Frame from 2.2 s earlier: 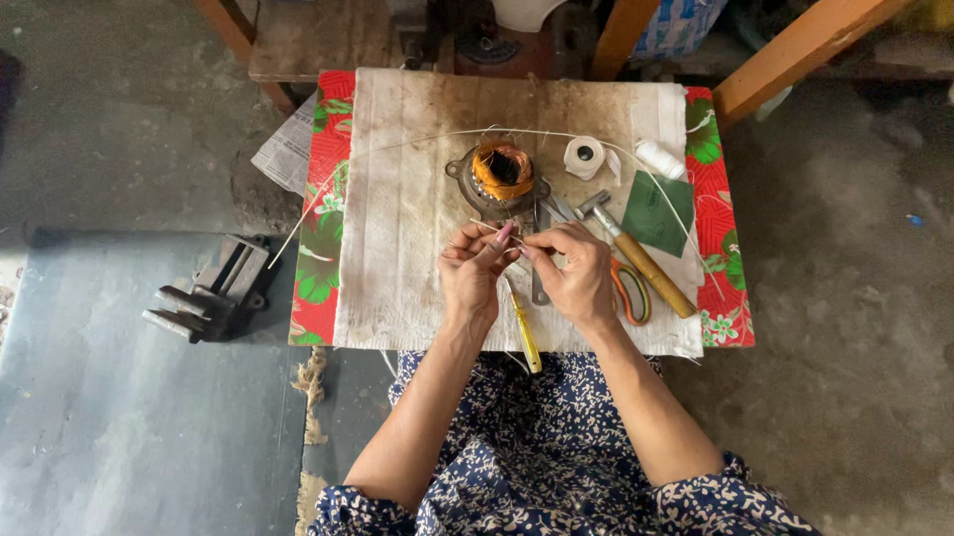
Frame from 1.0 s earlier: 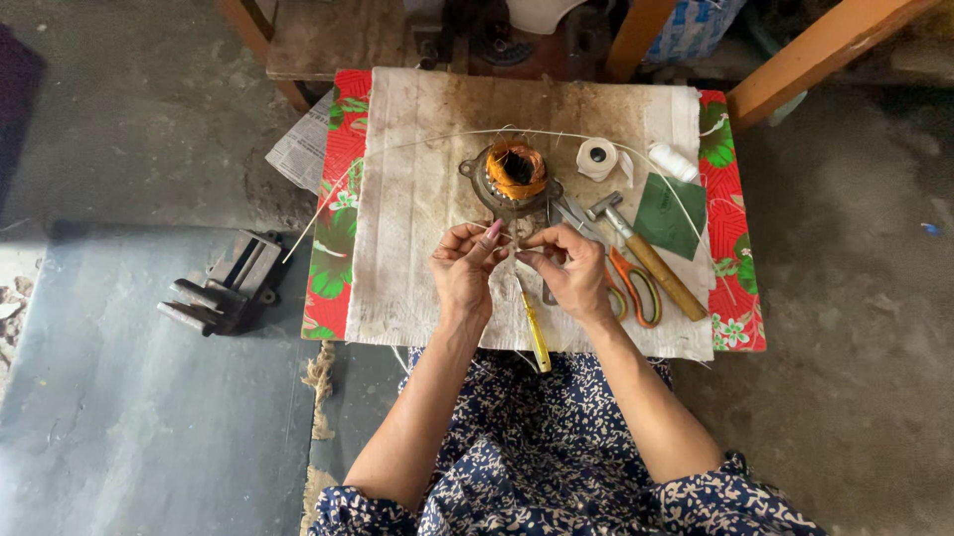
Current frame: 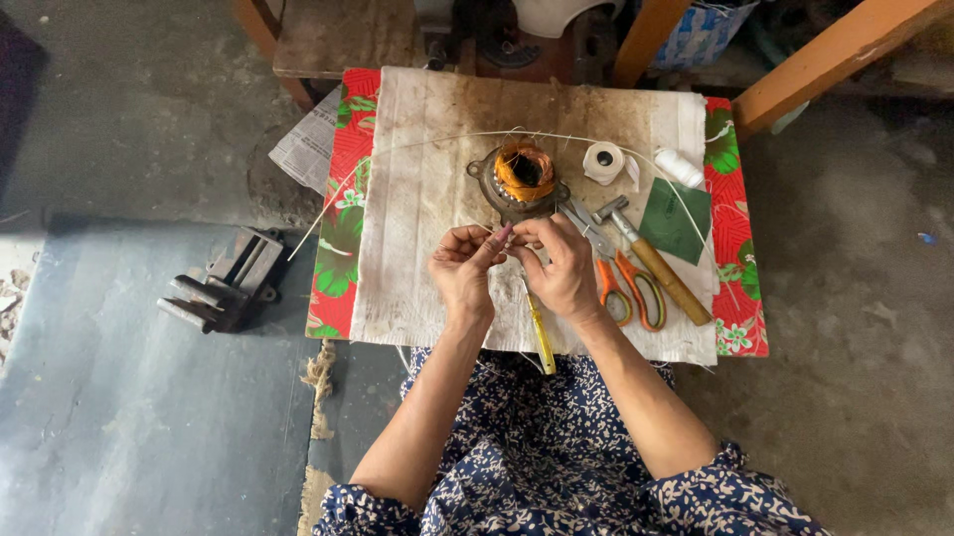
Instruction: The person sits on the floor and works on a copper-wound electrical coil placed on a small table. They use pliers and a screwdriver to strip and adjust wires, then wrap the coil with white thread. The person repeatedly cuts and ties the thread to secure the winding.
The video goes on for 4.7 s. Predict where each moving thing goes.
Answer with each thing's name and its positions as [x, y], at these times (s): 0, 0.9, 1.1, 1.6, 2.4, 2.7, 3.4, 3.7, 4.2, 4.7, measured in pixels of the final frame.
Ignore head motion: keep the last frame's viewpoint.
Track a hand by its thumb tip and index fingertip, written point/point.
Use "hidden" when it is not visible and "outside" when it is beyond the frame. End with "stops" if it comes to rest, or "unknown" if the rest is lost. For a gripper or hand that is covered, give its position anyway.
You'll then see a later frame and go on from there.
short white insulating sleeve: [498, 234] [496, 231] [496, 230] [500, 234] hidden hidden hidden hidden [532, 253] [524, 232]
left hand: [498, 233]/[486, 231] [496, 228]/[481, 228] [498, 229]/[487, 227] [504, 229]/[491, 233] [493, 224]/[482, 229] [495, 222]/[482, 229] [497, 224]/[490, 232] [517, 239]/[511, 241] [529, 253]/[530, 248] [530, 232]/[526, 227]
right hand: [514, 247]/[520, 230] [517, 243]/[525, 218] [518, 243]/[524, 218] [518, 241]/[522, 213] [519, 240]/[522, 231] [516, 240]/[517, 231] [519, 243]/[515, 220] [518, 251]/[526, 224] [543, 254]/[551, 254] [559, 258]/[571, 266]

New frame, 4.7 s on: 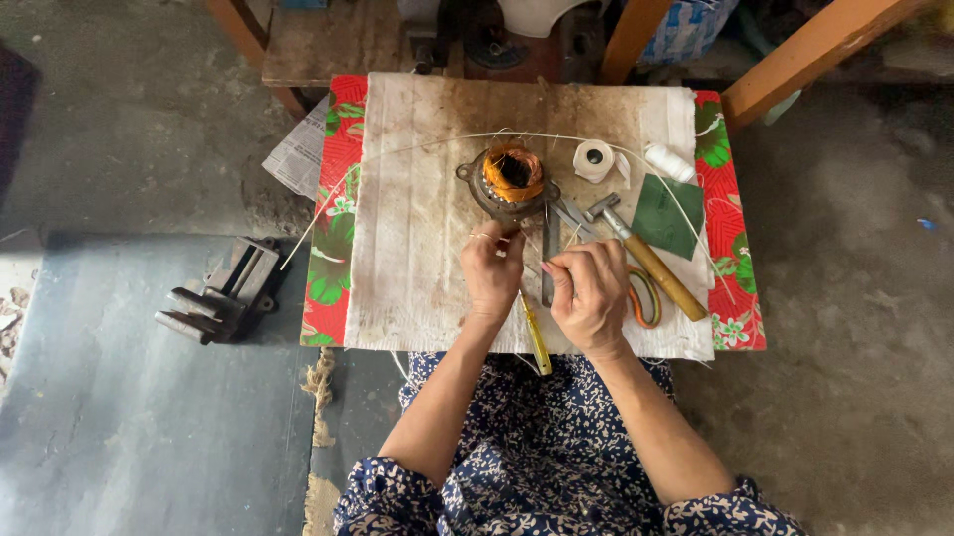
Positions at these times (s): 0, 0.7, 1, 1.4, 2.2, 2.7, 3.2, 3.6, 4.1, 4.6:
short white insulating sleeve: [514, 234] [523, 231] [516, 218] [518, 220] [519, 217] [521, 218] [529, 208] stops
short white insulating sleeve: hidden [576, 234] [576, 234] [577, 233] [579, 231] [577, 234] [611, 212] stops
left hand: [520, 233]/[516, 228] [519, 222]/[522, 223] [510, 217]/[514, 213] [516, 207]/[516, 212] [524, 219]/[526, 230] [519, 215]/[526, 209] [462, 214]/[459, 218] [463, 218]/[460, 217] stops
right hand: [548, 258]/[560, 265] [544, 259]/[556, 264] [543, 259]/[555, 266] [544, 255]/[555, 262] [554, 247]/[565, 254] [557, 257]/[574, 251] [617, 225]/[613, 213] [625, 220]/[618, 215] stops

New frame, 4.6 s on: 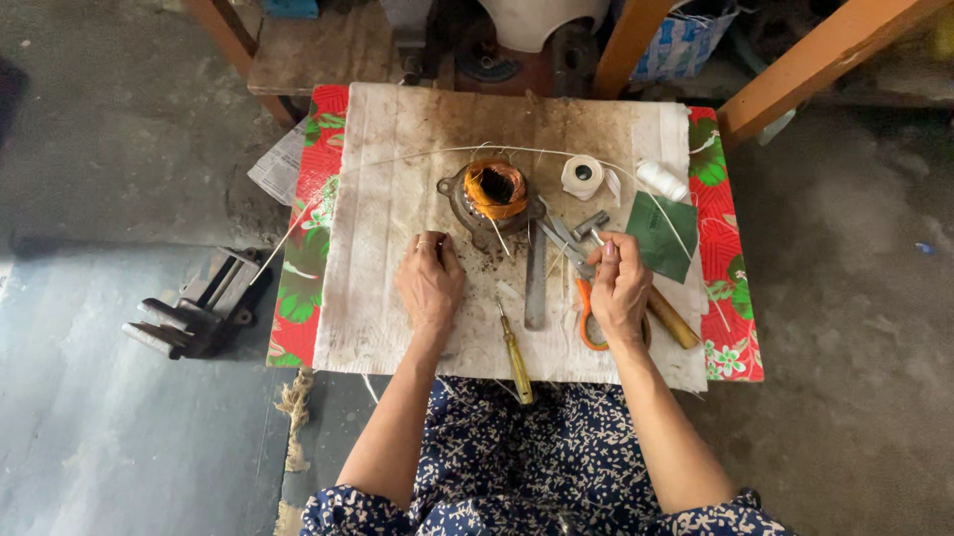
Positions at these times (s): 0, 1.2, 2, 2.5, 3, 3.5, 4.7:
left hand: [446, 239]/[442, 239] [590, 372]/[626, 360] [613, 391]/[621, 373] [465, 224]/[453, 213] [483, 235]/[452, 197] [462, 235]/[457, 191] [442, 221]/[446, 193]

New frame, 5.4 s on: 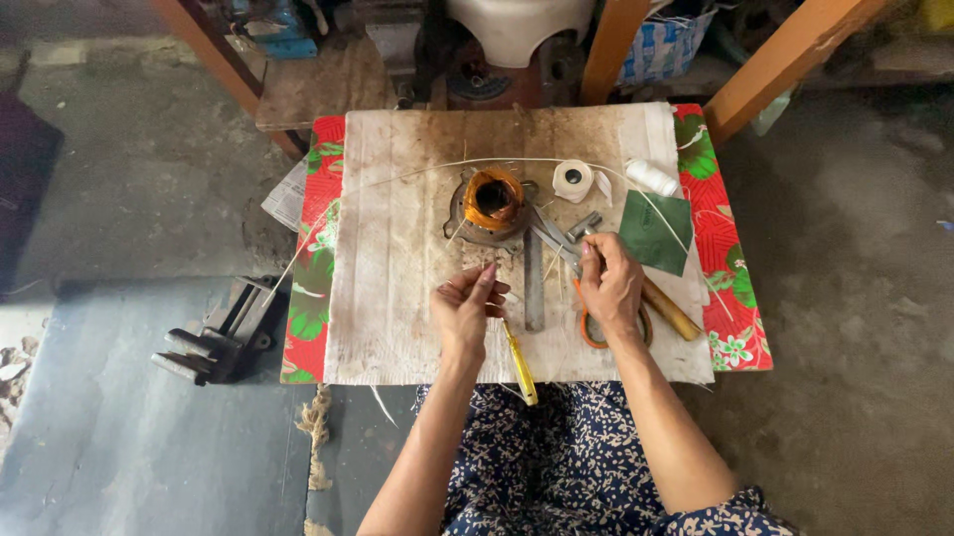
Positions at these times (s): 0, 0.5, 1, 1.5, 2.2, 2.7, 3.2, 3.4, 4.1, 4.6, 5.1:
short white insulating sleeve: [586, 240] [586, 239] [586, 242] [590, 243] [581, 250] [565, 261] [551, 264] [549, 266] [561, 276] stops
left hand: [492, 267]/[498, 271] [536, 285]/[544, 290] [540, 272]/[545, 265] [546, 301]/[553, 303] [569, 373]/[577, 362] [449, 294]/[444, 287] [450, 271]/[441, 281] stops
right hand: [587, 245]/[589, 241] [588, 245]/[589, 242] [587, 246]/[589, 243] [594, 247]/[590, 237] [584, 248]/[588, 236] [577, 257]/[583, 238] [567, 272]/[555, 243] [559, 267]/[553, 245] [569, 264]/[555, 254] stops

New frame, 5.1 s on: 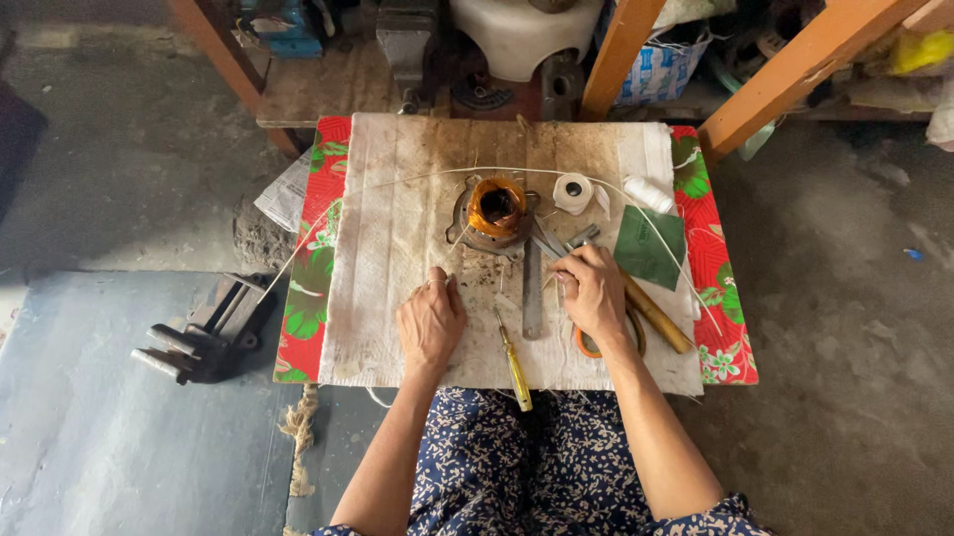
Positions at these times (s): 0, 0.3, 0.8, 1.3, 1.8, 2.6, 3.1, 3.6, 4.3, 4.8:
short white insulating sleeve: [559, 289] [558, 285] [559, 288] [560, 286] [560, 282] [532, 289] [509, 240] [505, 239] [538, 237] [553, 237]
left hand: [450, 277]/[441, 287] [449, 279]/[439, 287] [452, 281]/[441, 287] [452, 282]/[442, 288] [458, 286]/[450, 286] [475, 296]/[477, 300] stops
right hand: [564, 274]/[554, 268] [568, 276]/[555, 263] [568, 277]/[560, 269] [566, 274]/[566, 267] [569, 268]/[572, 264] [534, 288]/[534, 273] [510, 244]/[520, 233] [507, 239]/[518, 240] [557, 239]/[564, 235] [578, 243]/[588, 237]

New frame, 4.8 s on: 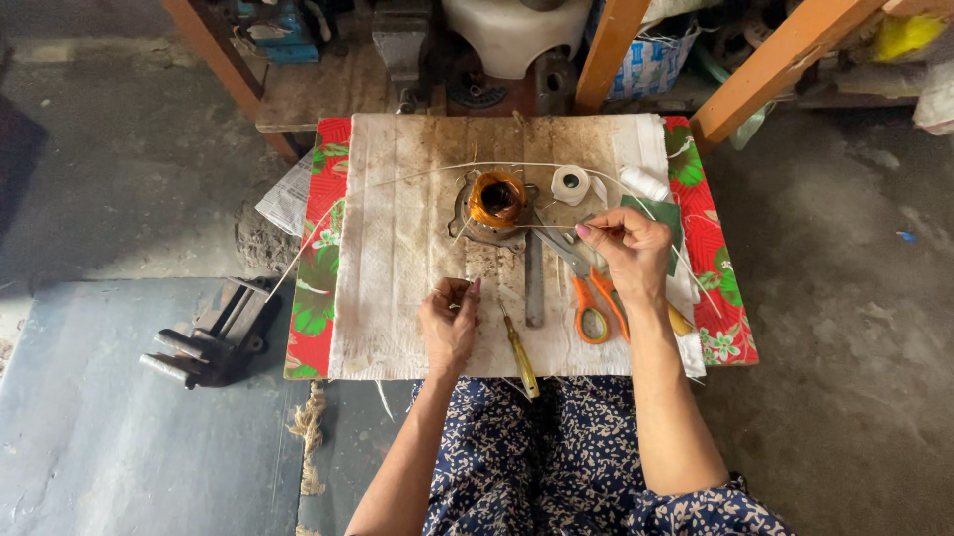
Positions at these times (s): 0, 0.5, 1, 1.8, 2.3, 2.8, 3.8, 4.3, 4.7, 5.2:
orange-handled scissors: [586, 277] [586, 277] [586, 277] [586, 277] [586, 277] [586, 273] [638, 305] [640, 307] [633, 304] [629, 305]
short white insulating sleeve: [555, 226] [638, 216] [491, 273] [494, 259] [495, 264] [504, 268] [528, 262] [581, 273] stops
left hand: [476, 284]/[475, 292] [476, 285]/[474, 292] [492, 275]/[493, 276] [497, 257]/[499, 255] [503, 273]/[501, 267] [510, 281]/[507, 272] [530, 281]/[527, 277] [572, 286]/[572, 280] stops
right hand: [580, 231]/[589, 225] [635, 221]/[643, 216] [534, 271]/[534, 258] [529, 270]/[532, 260] [575, 269]/[579, 256] [595, 308]/[607, 279] [630, 353]/[637, 320] [633, 354]/[629, 325] [619, 357]/[621, 326] [630, 358]/[624, 327]

